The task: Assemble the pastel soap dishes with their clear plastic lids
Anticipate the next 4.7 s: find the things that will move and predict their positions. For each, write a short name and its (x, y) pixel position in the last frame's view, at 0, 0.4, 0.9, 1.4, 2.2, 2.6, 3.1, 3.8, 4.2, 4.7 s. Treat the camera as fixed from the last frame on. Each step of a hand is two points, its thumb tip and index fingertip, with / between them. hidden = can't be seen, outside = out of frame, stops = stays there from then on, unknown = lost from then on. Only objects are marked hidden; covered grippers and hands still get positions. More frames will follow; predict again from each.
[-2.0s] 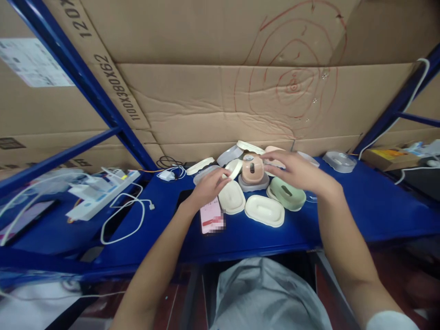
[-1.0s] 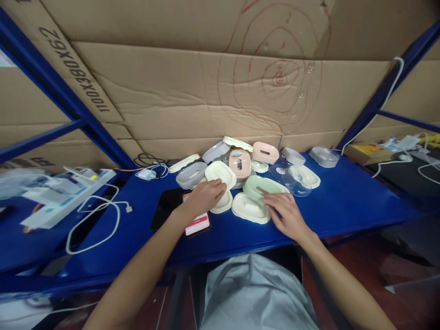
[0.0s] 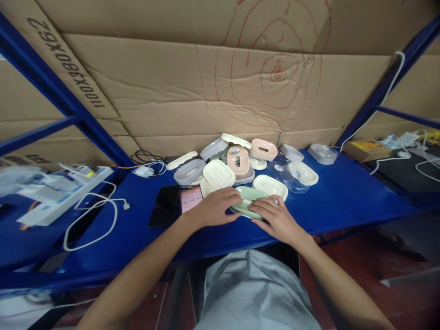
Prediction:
green slotted soap dish: (250, 202) (255, 212) (253, 210) (254, 211) (253, 211) (255, 212) (256, 211) (255, 209) (291, 212) (336, 196)
cream soap dish base: (247, 210) (255, 220) (254, 218) (254, 218) (253, 220) (255, 221) (256, 219) (255, 218) (289, 220) (333, 203)
clear plastic lid with sticker: (296, 181) (296, 181) (283, 179) (260, 197) (251, 204) (254, 205) (255, 204) (254, 204) (292, 206) (338, 191)
cream soap dish base: (270, 187) (270, 187) (270, 187) (270, 187) (270, 187) (270, 187) (270, 187) (270, 187) (270, 187) (300, 177)
left hand: (238, 213)/(241, 205) (248, 233)/(246, 224) (247, 222)/(255, 205) (249, 220)/(253, 205) (246, 224)/(245, 212) (247, 225)/(247, 213) (249, 223)/(249, 212) (249, 220)/(250, 214) (236, 200)/(238, 196) (218, 188)/(220, 186)
right hand: (254, 221)/(248, 210) (280, 202)/(276, 195) (287, 195)/(289, 182) (274, 217)/(273, 202) (269, 216)/(263, 205) (270, 219)/(265, 209) (269, 222)/(267, 209) (268, 224)/(261, 205) (306, 228)/(304, 210) (348, 207)/(347, 194)

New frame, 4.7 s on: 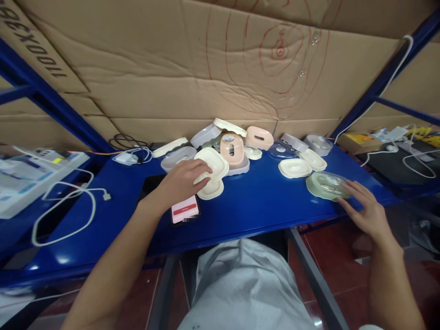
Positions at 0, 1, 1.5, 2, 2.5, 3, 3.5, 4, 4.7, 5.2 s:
cream soap dish base: (212, 163) (212, 163) (225, 180) (234, 182) (268, 171) (262, 179) (235, 217) (233, 218) (233, 221) (233, 222)
cream soap dish base: (210, 187) (213, 191) (231, 195) (236, 196) (269, 184) (271, 182) stops
grey slotted soap dish: (177, 159) (182, 158) (182, 157) (199, 170) (232, 202) (219, 190) (231, 197) (231, 203) stops
left hand: (209, 177)/(212, 175) (184, 166)/(183, 162) (176, 166)/(174, 161) (191, 188)/(191, 179) (222, 218)/(227, 212) (210, 211)/(215, 202) (218, 215)/(225, 207) (221, 220)/(226, 214) (223, 223)/(229, 218) (223, 223)/(228, 223)
right hand: (338, 198)/(339, 185) (225, 208)/(221, 195) (242, 207)/(245, 196) (251, 203)/(246, 194) (280, 190)/(278, 182) (274, 196)/(271, 191) (256, 216)/(253, 197) (250, 221)/(241, 211) (249, 223)/(239, 214) (248, 225)/(239, 216)

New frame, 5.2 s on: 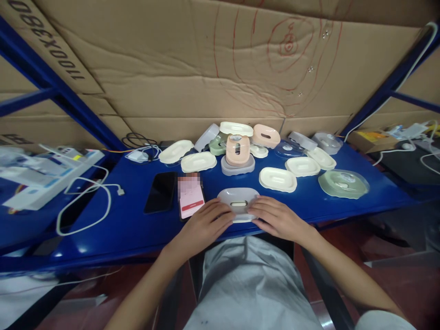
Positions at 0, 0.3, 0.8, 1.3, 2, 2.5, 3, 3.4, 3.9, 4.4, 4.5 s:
clear plastic lid with sticker: hidden hidden hidden hidden hidden hidden (181, 156) (179, 160) (240, 194) stops
left hand: (230, 220)/(235, 219) (229, 220)/(235, 219) (224, 205)/(228, 199) (191, 159)/(188, 153) (193, 159)/(188, 153) unknown
right hand: (254, 223)/(246, 213) (253, 223)/(246, 214) (253, 220)/(245, 210) (258, 210)/(250, 203) (257, 209)/(250, 205) (258, 209)/(250, 206) (258, 209)/(249, 206) (258, 209)/(250, 204) (257, 214)/(253, 192) (255, 214)/(243, 200) (255, 214)/(242, 201)

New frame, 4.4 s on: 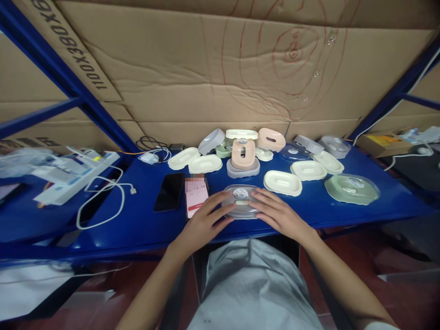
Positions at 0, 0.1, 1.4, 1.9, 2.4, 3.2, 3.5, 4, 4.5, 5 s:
grey slotted soap dish: (241, 205) (241, 206) (242, 194) (242, 194) (242, 194) (242, 194) (242, 194) (242, 194) (244, 199) (247, 208)
clear plastic lid with sticker: (241, 198) (241, 198) (241, 189) (241, 189) (241, 189) (241, 189) (241, 189) (241, 189) (244, 195) (247, 205)
left hand: (230, 217)/(237, 206) (230, 217)/(236, 209) (205, 158)/(205, 153) (199, 159)/(199, 151) (201, 159)/(201, 153) (213, 164)/(215, 160) (213, 166)/(217, 162) (224, 171)/(228, 168) (246, 210)/(249, 196) (247, 217)/(256, 199)
right hand: (259, 216)/(247, 202) (258, 217)/(247, 203) (256, 214)/(249, 192) (260, 215)/(258, 189) unknown

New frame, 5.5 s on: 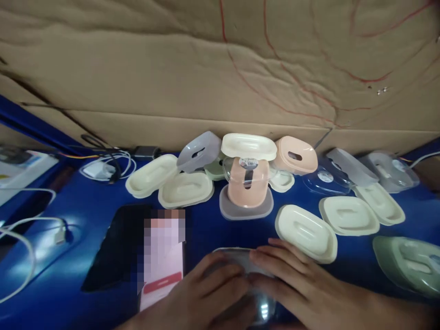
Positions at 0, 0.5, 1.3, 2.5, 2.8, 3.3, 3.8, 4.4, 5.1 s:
grey slotted soap dish: (244, 286) (241, 300) (244, 290) (229, 282) (233, 274) (233, 271) (236, 269) (242, 281) outside
clear plastic lid with sticker: (244, 280) (242, 294) (245, 287) (228, 275) (232, 269) (232, 265) (234, 261) (242, 274) outside
left hand: (249, 320)/(262, 314) outside (250, 319)/(267, 301) (225, 313)/(247, 262) (229, 302)/(242, 249) (233, 298)/(242, 245) (232, 290)/(243, 244) (231, 308)/(242, 277) (229, 289)/(245, 279)
right hand: outside/(250, 285) outside/(252, 312) (274, 311)/(260, 278) (265, 283)/(241, 273) (265, 281)/(243, 271) (267, 272)/(243, 264) (262, 279)/(243, 271) (266, 311)/(250, 287) outside

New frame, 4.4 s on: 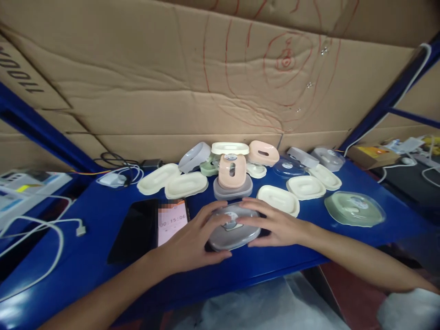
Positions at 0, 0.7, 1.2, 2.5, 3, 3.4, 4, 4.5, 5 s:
cream soap dish base: (278, 201) (278, 201) (278, 201) (274, 202) (260, 213) (259, 222) (259, 222) (259, 222) (238, 250)
grey slotted soap dish: (232, 229) (363, 179) (350, 179) stops
clear plastic lid with sticker: (232, 223) (365, 174) (351, 175) stops
grey slotted soap dish: (232, 190) (232, 190) (232, 190) (234, 228) (229, 212) (232, 209) (234, 215) (236, 225) (233, 229)
left hand: (226, 250)/(232, 219) (224, 239)/(235, 233) (224, 241)/(236, 227) (227, 250)/(232, 240) (220, 227)/(222, 220) (217, 223)/(219, 215) (227, 236)/(228, 228) (230, 244)/(232, 239) (228, 255)/(229, 247)
right hand: (251, 244)/(237, 221) (365, 187)/(375, 175) unknown

